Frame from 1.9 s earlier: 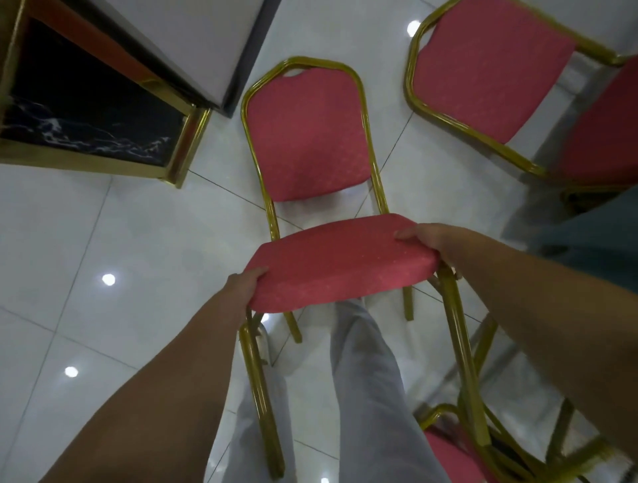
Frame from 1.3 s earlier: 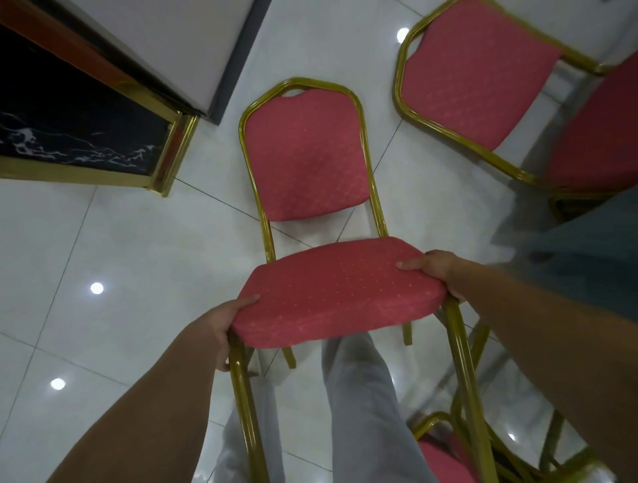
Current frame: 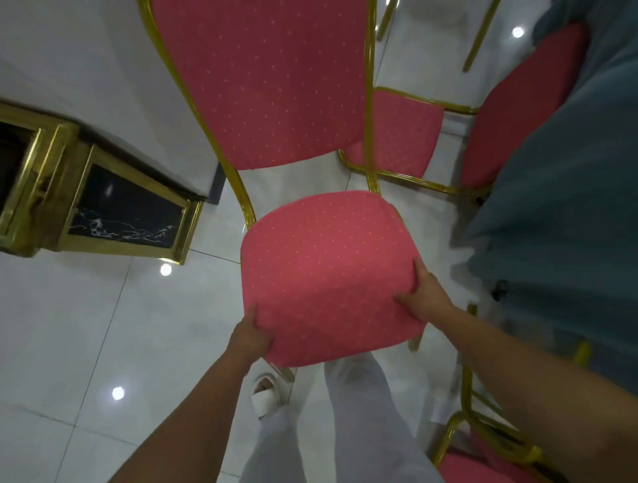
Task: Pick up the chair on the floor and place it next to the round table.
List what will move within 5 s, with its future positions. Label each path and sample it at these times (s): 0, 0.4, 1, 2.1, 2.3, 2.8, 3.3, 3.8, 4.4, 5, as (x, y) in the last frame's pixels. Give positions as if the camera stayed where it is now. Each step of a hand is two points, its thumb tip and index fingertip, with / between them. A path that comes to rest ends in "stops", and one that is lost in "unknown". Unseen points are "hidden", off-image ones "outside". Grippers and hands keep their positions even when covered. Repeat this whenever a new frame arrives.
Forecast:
red padded chair with gold frame: (311, 204) (305, 240) outside (282, 164) stops
red padded chair with gold frame: (493, 453) (493, 453) (493, 453) (493, 453) (493, 453) (493, 453) (493, 453) (493, 453) (497, 435) (491, 412)
left hand: (273, 333)/(259, 300) (271, 396)/(277, 350) outside outside outside outside outside outside outside outside
right hand: (392, 296)/(414, 257) (390, 400)/(403, 348) outside outside outside outside outside outside outside outside

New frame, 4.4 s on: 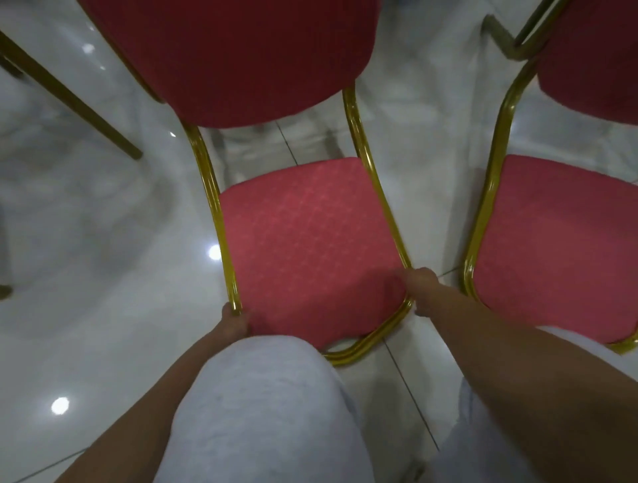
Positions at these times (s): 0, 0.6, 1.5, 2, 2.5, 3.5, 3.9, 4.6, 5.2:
red padded chair with gold frame: (274, 129) (272, 127) outside outside outside stops
red padded chair with gold frame: (583, 134) (583, 134) (583, 134) (583, 134) (583, 134) (583, 134) (583, 134) (574, 131) (614, 104)
left hand: (253, 316)/(250, 314) (247, 312)/(237, 298) unknown

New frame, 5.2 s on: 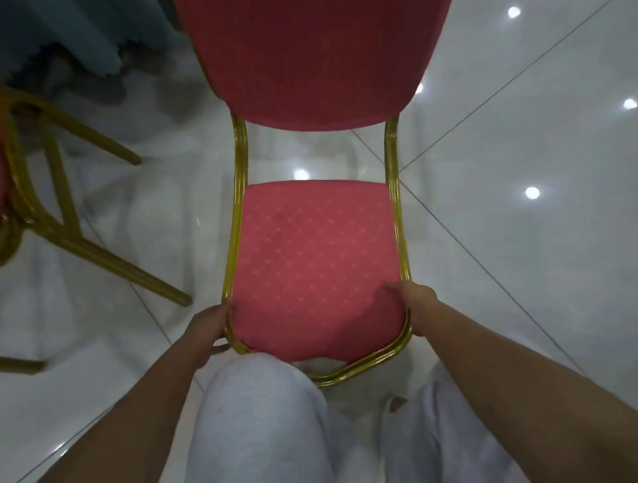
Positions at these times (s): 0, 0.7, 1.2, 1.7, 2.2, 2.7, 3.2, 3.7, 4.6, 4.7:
red padded chair with gold frame: (315, 139) outside hidden (184, 23) (184, 23) hidden hidden hidden hidden hidden

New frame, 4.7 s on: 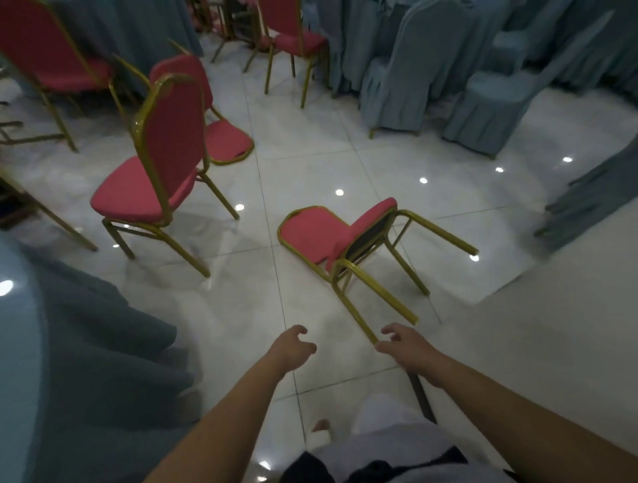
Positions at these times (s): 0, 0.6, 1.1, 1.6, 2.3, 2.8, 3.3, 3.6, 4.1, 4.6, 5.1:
red padded chair with gold frame: (351, 244) (351, 244) (351, 244) (351, 244) (349, 239) (347, 242) (345, 215) (345, 171) (367, 169) (393, 171) (412, 143)
left hand: (313, 346)/(306, 330) (256, 217)/(250, 211) (278, 181)/(275, 182) (297, 181)/(296, 183) (336, 231)/(332, 247) (343, 231)/(346, 251) (335, 217)/(334, 221) (338, 179)/(334, 188) (368, 195)/(358, 206) (391, 212)/(390, 213) (384, 99)/(376, 103)
right hand: (374, 343)/(380, 332) (325, 217)/(329, 218) (343, 206)/(353, 206) (368, 191)/(375, 190) (369, 198)/(387, 213) (359, 213)/(368, 219) (355, 191)/(362, 193) (362, 160)/(368, 164) (399, 200)/(403, 202) (409, 192)/(416, 199) (411, 116)/(419, 126)

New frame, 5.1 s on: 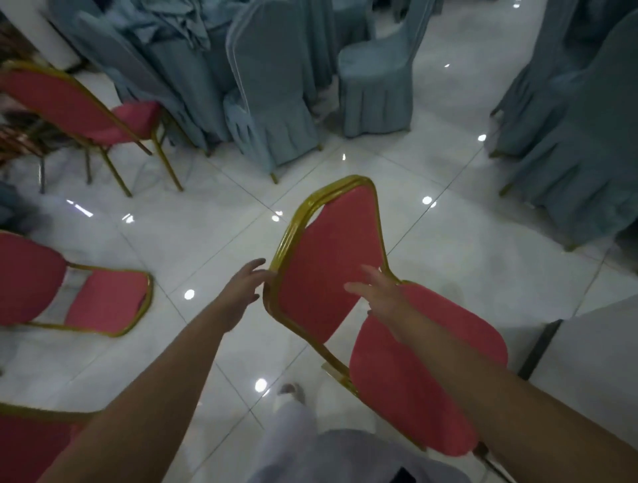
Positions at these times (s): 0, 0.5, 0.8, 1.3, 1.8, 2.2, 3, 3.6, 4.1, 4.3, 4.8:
red padded chair with gold frame: (369, 319) (334, 290) (344, 321) (361, 416) outside outside outside outside outside hidden hidden
left hand: (280, 270)/(269, 260) (312, 197)/(318, 206) (330, 219)/(332, 226) (291, 363)/(287, 355) outside outside outside outside outside outside outside
right hand: (343, 282)/(357, 264) (270, 255)/(321, 239) (260, 303)/(311, 273) outside/(275, 451) outside outside outside outside outside outside outside

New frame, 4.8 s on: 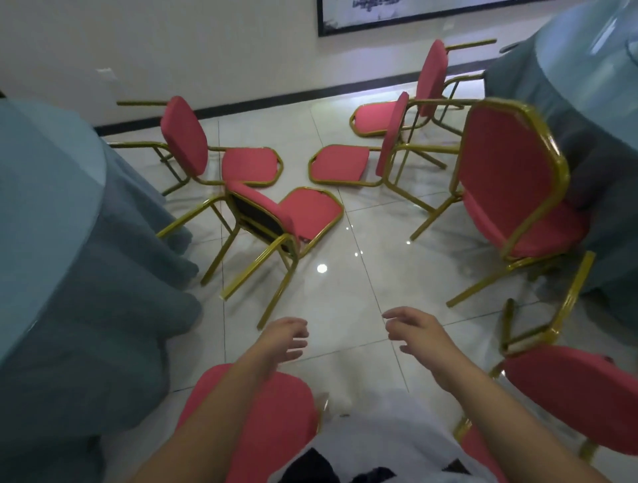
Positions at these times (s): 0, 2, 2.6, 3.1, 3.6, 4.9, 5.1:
red padded chair with gold frame: (271, 219) (271, 219) (273, 218) (274, 217) (272, 169) (212, 178) (184, 180)
left hand: (305, 325)/(308, 326) (228, 185)/(224, 186) unknown
right hand: (388, 325)/(381, 319) (288, 203)/(295, 216) unknown

